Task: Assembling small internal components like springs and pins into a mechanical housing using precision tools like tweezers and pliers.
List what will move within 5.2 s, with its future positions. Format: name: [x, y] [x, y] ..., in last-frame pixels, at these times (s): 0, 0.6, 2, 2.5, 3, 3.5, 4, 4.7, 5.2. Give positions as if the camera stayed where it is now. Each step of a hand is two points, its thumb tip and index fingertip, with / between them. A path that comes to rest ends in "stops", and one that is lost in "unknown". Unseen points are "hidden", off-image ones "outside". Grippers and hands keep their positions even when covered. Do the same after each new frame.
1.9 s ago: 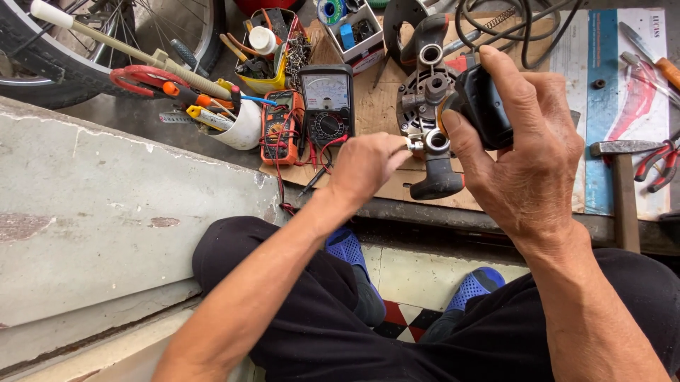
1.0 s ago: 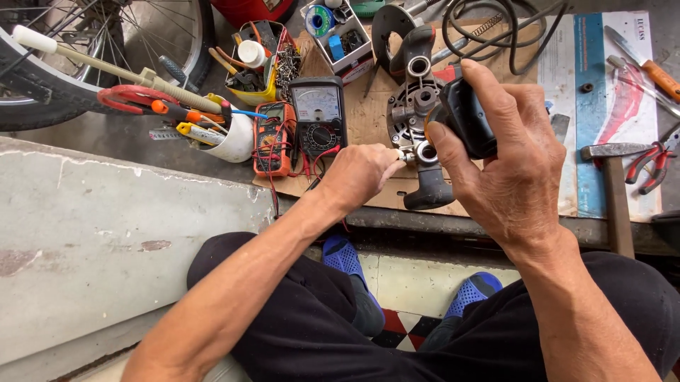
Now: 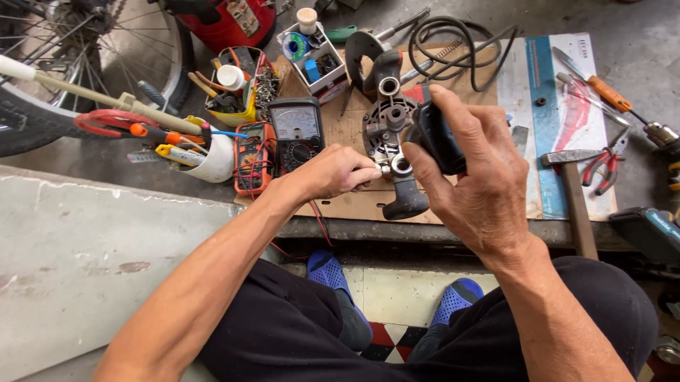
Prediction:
black headlamp with orange rim: [438, 138] [441, 139] [460, 130] [460, 128] [448, 134] [432, 148] [424, 160] [414, 168] [416, 168]
small silver bolt: [380, 169] [381, 168] [367, 169] [364, 171] [372, 171] [378, 172] [384, 172] stops
left hand: [375, 175]/[359, 187] [376, 172]/[370, 171] [359, 171]/[370, 179] [360, 175]/[369, 177] [360, 171]/[374, 175] [368, 178]/[377, 174] [372, 177]/[378, 180] stops
right hand: [412, 148]/[438, 90] [415, 149]/[446, 89] [432, 149]/[467, 85] [434, 147]/[469, 87] [426, 148]/[457, 88] [413, 163]/[435, 101] [406, 172]/[423, 113] [398, 179]/[412, 120] [401, 179]/[414, 121]

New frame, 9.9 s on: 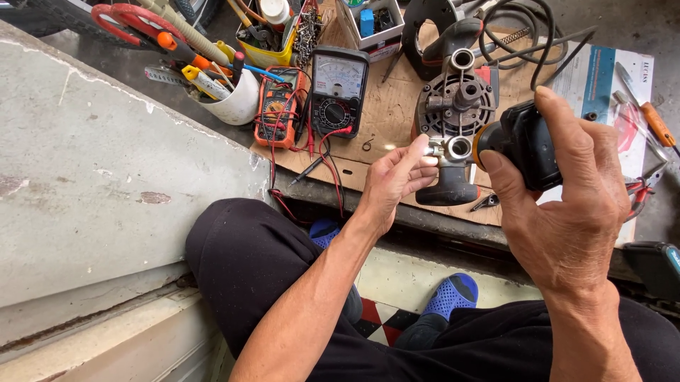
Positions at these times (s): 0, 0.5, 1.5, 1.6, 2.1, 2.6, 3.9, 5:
black headlamp with orange rim: [524, 146] [522, 146] [520, 144] [523, 143] [543, 140] [571, 125] [612, 137] [553, 178]
small silver bolt: [432, 150] [432, 150] [432, 152] [433, 153] [429, 150] [420, 149] [412, 151] [407, 155]
left hand: [422, 147]/[429, 154] [423, 147]/[428, 154] [422, 149]/[426, 149] [424, 151]/[425, 148] [418, 147]/[421, 152] [414, 151]/[414, 148] [412, 154]/[406, 145] [407, 156]/[400, 150]
right hand: [492, 158]/[542, 95] [488, 157]/[541, 96] [486, 156]/[540, 95] [490, 155]/[543, 96] [508, 153]/[569, 93] [533, 143]/[597, 81] [582, 138]/[623, 97] [524, 193]/[563, 143]

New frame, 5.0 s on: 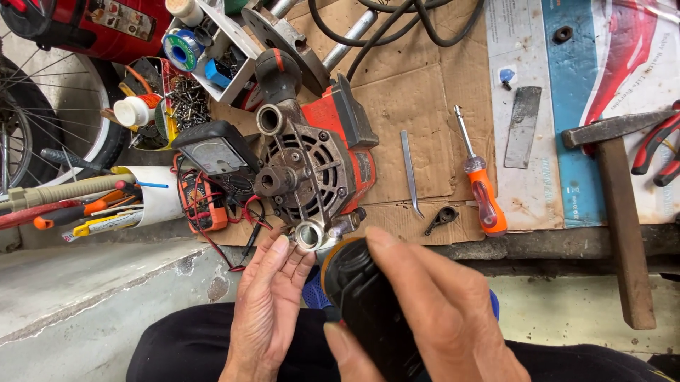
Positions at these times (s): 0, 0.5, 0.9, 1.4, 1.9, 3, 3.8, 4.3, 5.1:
black headlamp with orange rim: [370, 308] [367, 332] [376, 346] [376, 342] [316, 352] [174, 350] [190, 347] [200, 330] [198, 329]
small silver bolt: [289, 236] [288, 240] [294, 241] [300, 242] [307, 243] [305, 235] [294, 240] [309, 226] [299, 233]
left hand: [279, 247]/[284, 228] [280, 248]/[285, 233] [276, 251]/[282, 237] [266, 257]/[272, 240] [288, 246]/[308, 239] [280, 241]/[313, 228] [270, 251]/[306, 231] [291, 239]/[317, 221] [283, 245]/[302, 214]
right hand: [336, 337]/[376, 244] [394, 324]/[382, 310] [399, 343]/[387, 347] [411, 335]/[388, 322] [300, 365]/[322, 300] [182, 344]/[123, 319] [196, 337]/[137, 313] [205, 326]/[154, 299] [206, 324]/[148, 299]

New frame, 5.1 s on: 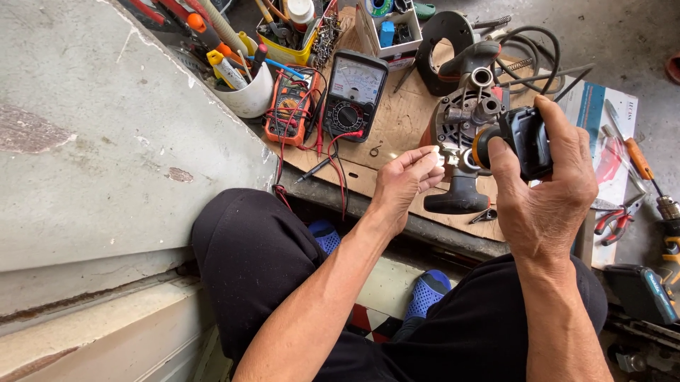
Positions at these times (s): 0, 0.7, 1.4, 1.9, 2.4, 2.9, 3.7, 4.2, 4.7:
black headlamp with orange rim: [516, 143] [523, 147] [517, 147] [516, 149] [516, 155] [488, 176] [492, 170] [501, 166] [498, 166]
small silver bolt: [440, 159] [429, 161] [431, 162] [425, 171] [415, 170] [412, 171] stops
left hand: [434, 159]/[435, 151] [420, 160]/[434, 153] [416, 163]/[430, 159] [411, 170]/[421, 165] [399, 165]/[414, 166] [400, 166]/[411, 163] [401, 172]/[410, 163] [405, 178]/[409, 161] [399, 171]/[408, 159]
right hand: [501, 148]/[539, 102] [508, 151]/[546, 104] [505, 155]/[539, 107] [505, 154]/[539, 106] [504, 161]/[537, 110] [476, 188]/[504, 133] [484, 180]/[512, 127] [495, 175]/[523, 125] [491, 175]/[521, 125]

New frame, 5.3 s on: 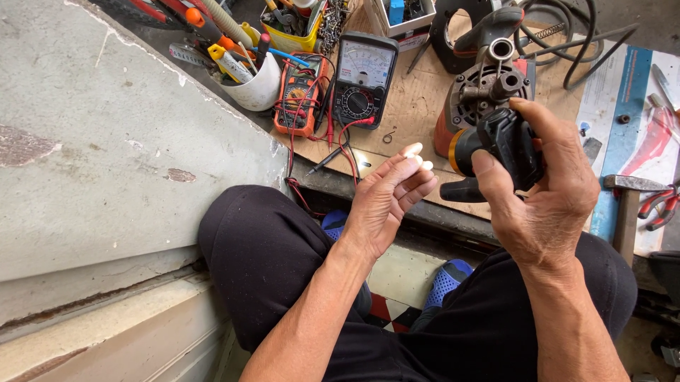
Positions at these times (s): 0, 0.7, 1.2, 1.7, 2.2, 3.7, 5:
black headlamp with orange rim: [496, 149] [533, 136] [553, 143] [617, 151] [558, 183] outside [566, 175]
small silver bolt: [412, 157] hidden hidden hidden [434, 184] hidden [423, 189]
left hand: [407, 162]/[415, 147] [419, 160]/[432, 151] [452, 160]/[451, 142] [463, 167]/[450, 147] [452, 169]/[440, 156] [393, 195]/[393, 190] [418, 206]/[420, 177]
right hand: [487, 159]/[518, 103] [521, 140]/[559, 94] [538, 150]/[584, 105] [602, 161]/[652, 127] [543, 196]/[580, 167] outside [587, 179]/[605, 129]

